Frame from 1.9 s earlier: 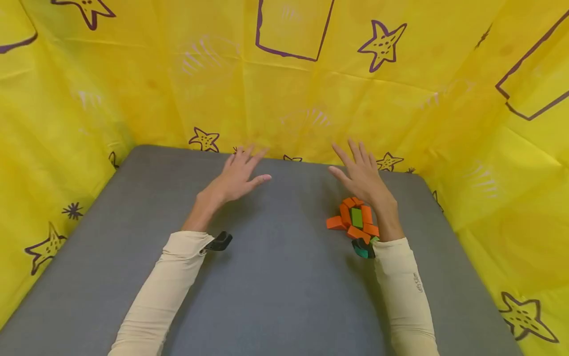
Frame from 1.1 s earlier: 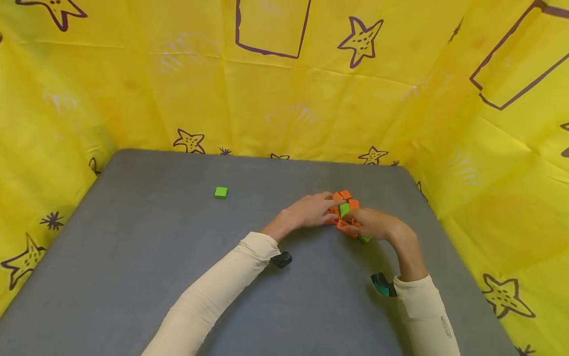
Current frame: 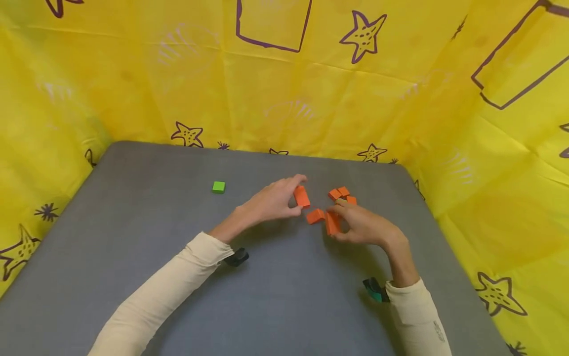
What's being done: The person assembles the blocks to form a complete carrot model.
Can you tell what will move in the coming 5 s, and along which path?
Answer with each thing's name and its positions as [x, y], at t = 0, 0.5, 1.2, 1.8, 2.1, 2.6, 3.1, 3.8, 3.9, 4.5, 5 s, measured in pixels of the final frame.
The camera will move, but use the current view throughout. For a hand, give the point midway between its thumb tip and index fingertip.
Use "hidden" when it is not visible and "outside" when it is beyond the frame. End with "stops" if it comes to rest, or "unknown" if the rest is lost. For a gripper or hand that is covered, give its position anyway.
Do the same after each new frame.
orange rectangular block: [301, 197] [253, 226] [249, 232] [250, 231] [250, 231] [251, 233] [251, 232] [254, 231] [255, 229] [259, 225] [259, 225]
orange rectangular block: [333, 223] [284, 226] [261, 232] [262, 230] [262, 230] [262, 232] [263, 231] [265, 230] [267, 228] [271, 224] [271, 224]
orange rectangular block: [357, 221] [357, 221] [357, 221] [357, 221] [357, 221] [356, 220] [355, 219] [327, 210] [314, 212] [281, 223] [281, 224]
left hand: [301, 195] [251, 224] [247, 229] [249, 228] [249, 228] [255, 239] [255, 242] [257, 240] [259, 238] [263, 236] [263, 232]
right hand: [327, 227] [276, 230] [252, 237] [252, 235] [252, 235] [326, 204] [352, 222] [322, 211] [309, 215] [272, 227] [278, 215]

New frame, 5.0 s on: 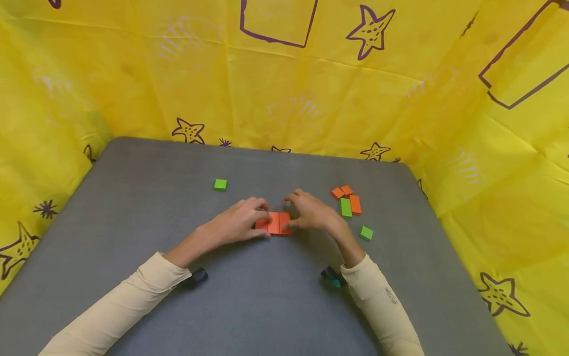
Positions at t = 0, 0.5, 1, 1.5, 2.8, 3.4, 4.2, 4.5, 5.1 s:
small orange square block: [338, 193] [332, 195] [326, 196] [307, 204] [267, 238] stops
small orange square block: [347, 190] [347, 190] [347, 190] [347, 190] [347, 190] [347, 190] [334, 191] [333, 191] [314, 200]
right hand: [281, 214] [327, 205] [322, 199] [303, 209] [264, 241] [291, 207] [329, 192] [330, 193] [311, 205]

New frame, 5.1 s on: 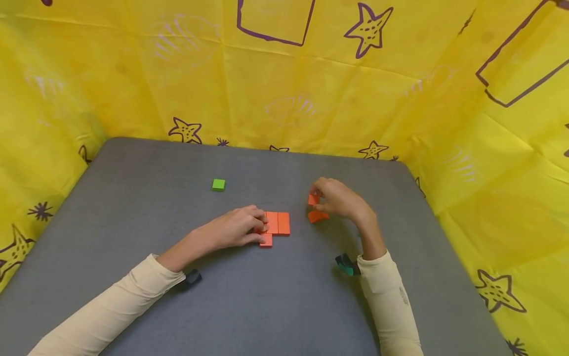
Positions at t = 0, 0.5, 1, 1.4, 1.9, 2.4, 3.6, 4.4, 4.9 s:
small orange square block: [313, 200] [282, 238] stops
orange rectangular block: [354, 203] [354, 203] [354, 203] [354, 203] [356, 204] [358, 205] [304, 229] [267, 254] [265, 252]
right hand: [310, 204] [280, 243] [273, 244] [274, 242] [322, 207] [360, 214] [318, 231] [270, 261] [268, 257]

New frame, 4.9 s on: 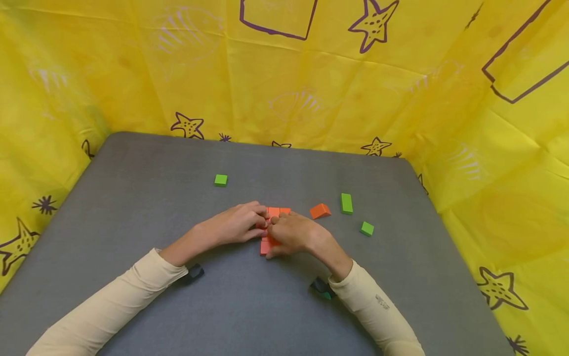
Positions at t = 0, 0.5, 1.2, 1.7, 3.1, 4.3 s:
orange triangular block: [320, 211] [320, 211] [319, 212] [319, 210] [270, 257] [274, 259]
right hand: [270, 253] [271, 254] [323, 213] [319, 215] [271, 265] [331, 204]

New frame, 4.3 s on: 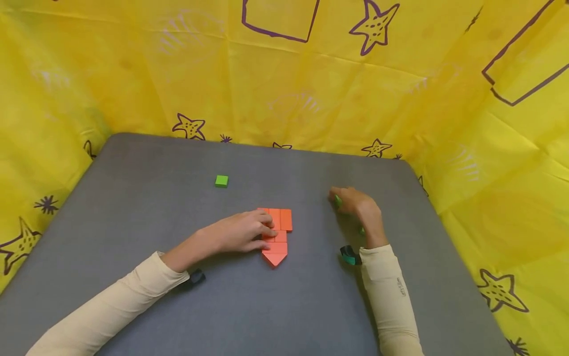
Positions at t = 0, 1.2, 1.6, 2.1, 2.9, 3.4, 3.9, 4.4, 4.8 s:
green rectangular block: [338, 200] [271, 203] stops
small green square block: [363, 230] [363, 230] [363, 230] [363, 230] [369, 231] [355, 211] [333, 198] [291, 195] [287, 197]
right hand: [331, 205] [268, 203] [269, 203] [271, 203] [366, 228] [352, 215] [333, 202] [286, 199] [281, 201]

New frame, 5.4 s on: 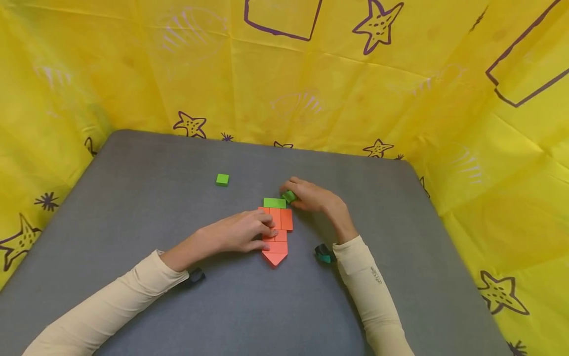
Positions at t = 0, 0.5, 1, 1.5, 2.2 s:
small green square block: [222, 179] [222, 179] [222, 179] [223, 180] [255, 190]
left hand: [268, 245] [268, 245] [268, 245] [222, 181] [251, 193]
right hand: [282, 200] [287, 213] [287, 221] stops

